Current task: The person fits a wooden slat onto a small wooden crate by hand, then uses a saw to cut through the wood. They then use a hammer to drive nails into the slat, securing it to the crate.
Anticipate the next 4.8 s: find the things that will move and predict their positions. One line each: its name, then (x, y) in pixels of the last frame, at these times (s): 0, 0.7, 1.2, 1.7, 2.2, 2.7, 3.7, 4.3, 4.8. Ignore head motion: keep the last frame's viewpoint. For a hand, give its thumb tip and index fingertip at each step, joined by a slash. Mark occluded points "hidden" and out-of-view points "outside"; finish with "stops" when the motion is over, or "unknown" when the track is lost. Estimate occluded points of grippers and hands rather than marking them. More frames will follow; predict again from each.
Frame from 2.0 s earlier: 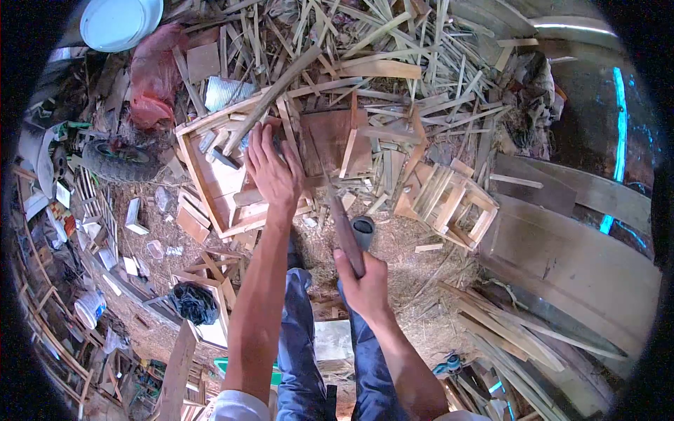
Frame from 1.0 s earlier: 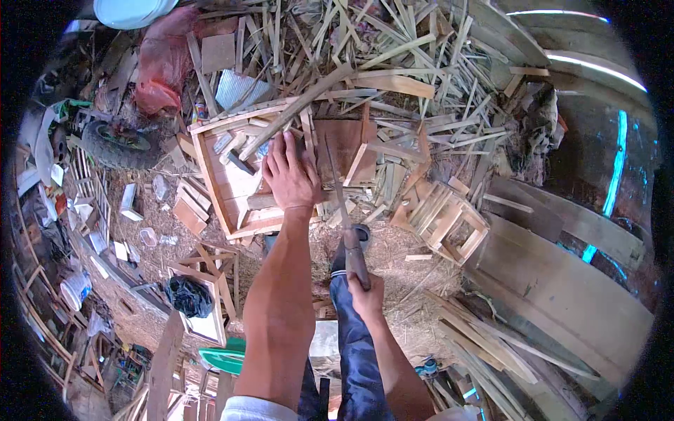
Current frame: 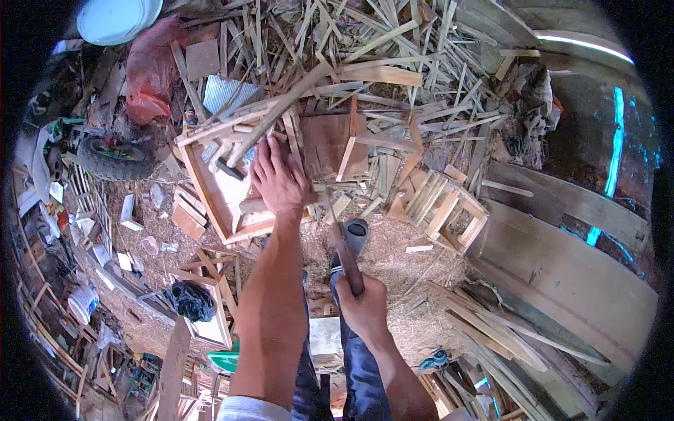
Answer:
hand saw with wooden handle: (336, 226) (334, 210) (342, 263) (348, 266) (330, 212) (337, 223) (338, 224) (333, 231) (343, 245)
right hand: (337, 276)/(343, 292) (334, 266)/(339, 275) (348, 322)/(352, 336) (354, 328)/(360, 345) (330, 272)/(340, 281) (338, 273)/(342, 282) (352, 268)/(350, 285) (330, 275)/(337, 276) (352, 306)/(353, 304)

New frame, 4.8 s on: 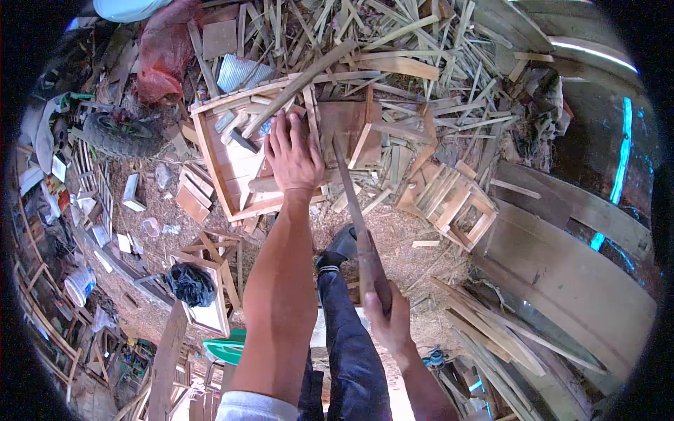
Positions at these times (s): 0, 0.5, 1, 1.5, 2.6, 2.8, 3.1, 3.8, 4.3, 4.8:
hand saw with wooden handle: (359, 226) (350, 215) (333, 149) (340, 172) (361, 225) (357, 238) (348, 204) (340, 183) (351, 186) (348, 186)
right hand: (366, 290)/(365, 290) (360, 270)/(363, 294) (344, 163)/(349, 194) (358, 219)/(353, 241) (382, 276)/(376, 307) (371, 297)/(368, 327) (355, 246)/(349, 268) (340, 228)/(341, 245) (355, 214)/(349, 241) (359, 228)/(351, 243)

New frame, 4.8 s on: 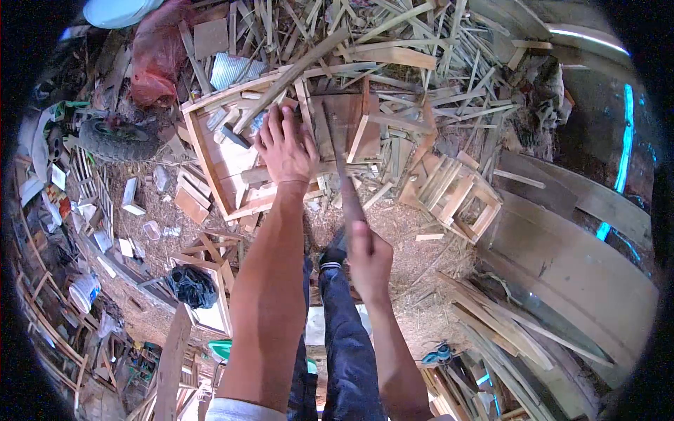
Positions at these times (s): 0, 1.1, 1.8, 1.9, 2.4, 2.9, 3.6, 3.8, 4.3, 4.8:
hand saw with wooden handle: (344, 179) (341, 151) (352, 165) (356, 173) (347, 189) (354, 250) (352, 222) (340, 173) (357, 188) (367, 219)
right hand: (357, 223)/(350, 239) (344, 174)/(340, 202) (382, 198)/(369, 227) (382, 205)/(373, 237) (348, 228)/(350, 265) (350, 287)/(352, 312) (355, 276)/(353, 269) (339, 241)/(344, 237) (354, 218)/(354, 239) (375, 261)/(369, 286)

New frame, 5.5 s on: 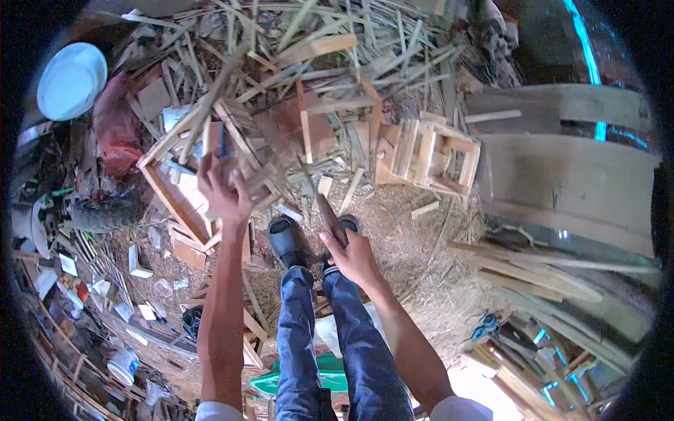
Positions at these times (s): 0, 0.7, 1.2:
hand saw with wooden handle: (319, 197) (370, 207) (395, 209)
short wooden slat: (244, 189) (358, 202) (357, 183)
left hand: (238, 165)/(222, 152) (352, 208)/(350, 194) (358, 184)/(359, 173)
right hand: (324, 234)/(333, 236) (391, 229)/(397, 227) (365, 170)/(362, 172)

